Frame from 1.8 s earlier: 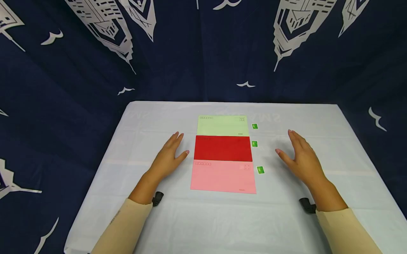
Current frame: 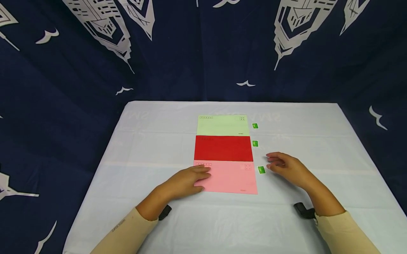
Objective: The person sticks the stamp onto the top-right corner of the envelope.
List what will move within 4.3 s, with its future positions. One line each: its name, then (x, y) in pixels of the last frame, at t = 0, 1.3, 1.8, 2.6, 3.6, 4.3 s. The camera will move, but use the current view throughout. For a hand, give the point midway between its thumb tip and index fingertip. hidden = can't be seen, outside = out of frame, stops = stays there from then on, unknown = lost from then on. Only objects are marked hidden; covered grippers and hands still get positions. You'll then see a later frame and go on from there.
right hand: (271, 162) (270, 167) stops

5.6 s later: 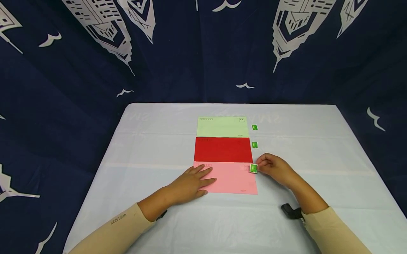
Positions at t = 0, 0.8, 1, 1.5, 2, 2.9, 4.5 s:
green postage stamp: (254, 169) (249, 168) (247, 168) (245, 168) (244, 168) stops
right hand: (262, 166) (258, 166) (257, 166) (254, 166) (253, 165) stops

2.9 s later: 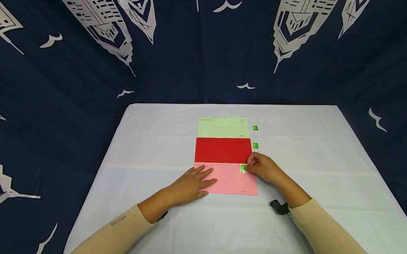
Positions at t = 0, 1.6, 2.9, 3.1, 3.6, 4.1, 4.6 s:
right hand: (252, 166) (252, 165) (249, 177) stops

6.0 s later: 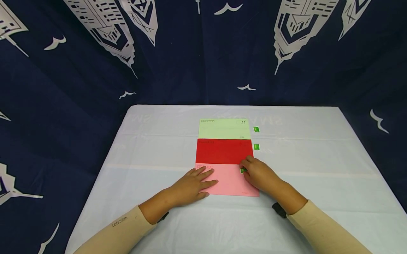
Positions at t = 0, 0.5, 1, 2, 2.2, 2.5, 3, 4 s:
right hand: (248, 172) (248, 171) (248, 171) (248, 171) (248, 171) (248, 171) (248, 166) (262, 153)

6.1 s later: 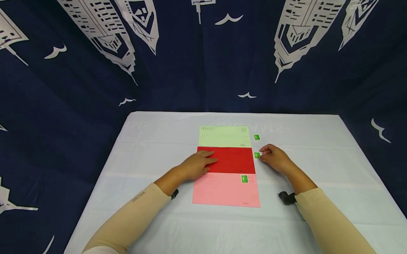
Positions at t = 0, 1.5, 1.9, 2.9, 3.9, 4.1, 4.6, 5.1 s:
green postage stamp: (258, 155) (257, 155) (258, 154) (250, 152) (244, 151) stops
right hand: (264, 154) (265, 155) (266, 153) (258, 153) (252, 151) stops

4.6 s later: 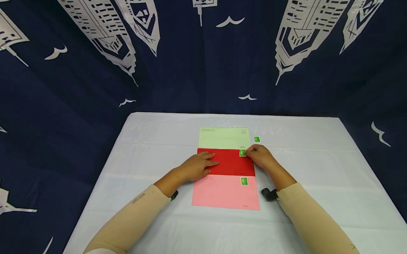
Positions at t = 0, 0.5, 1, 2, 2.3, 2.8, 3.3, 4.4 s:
right hand: (251, 153) (251, 153) (251, 154) (254, 153) (253, 154) (249, 160) stops

